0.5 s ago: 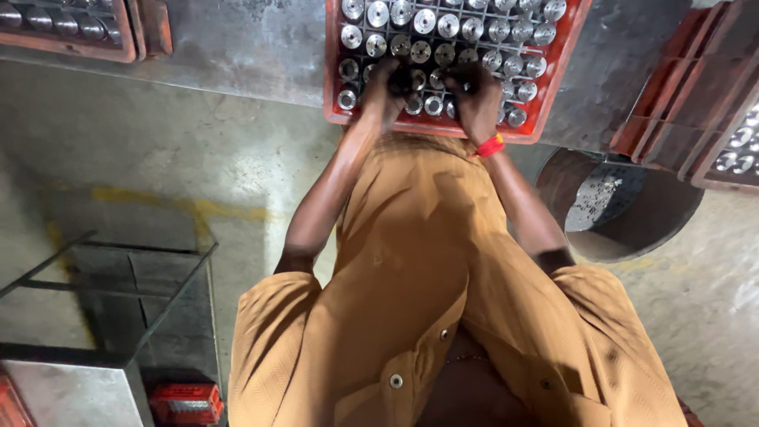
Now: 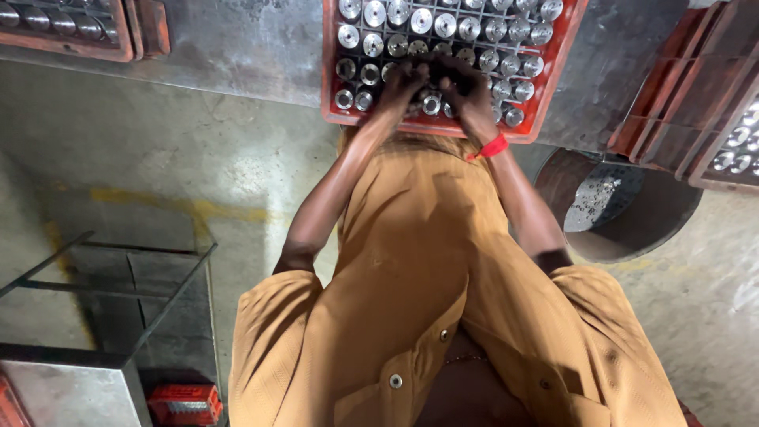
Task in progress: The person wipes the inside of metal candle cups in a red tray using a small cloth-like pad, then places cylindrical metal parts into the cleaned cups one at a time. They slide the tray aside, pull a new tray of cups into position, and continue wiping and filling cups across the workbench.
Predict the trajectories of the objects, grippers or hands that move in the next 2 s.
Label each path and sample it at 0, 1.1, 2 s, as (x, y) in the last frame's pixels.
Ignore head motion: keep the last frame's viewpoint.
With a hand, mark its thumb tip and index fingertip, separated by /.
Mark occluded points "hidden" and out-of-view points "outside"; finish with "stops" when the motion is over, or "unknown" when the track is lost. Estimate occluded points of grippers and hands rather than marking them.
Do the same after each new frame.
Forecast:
small dark wiping pad: (444, 75) hidden (485, 81)
left hand: (431, 62)/(435, 60) (419, 40)/(471, 67) (398, 31)/(466, 26)
right hand: (437, 81)/(440, 66) (454, 102)/(448, 83) (474, 72)/(480, 66)

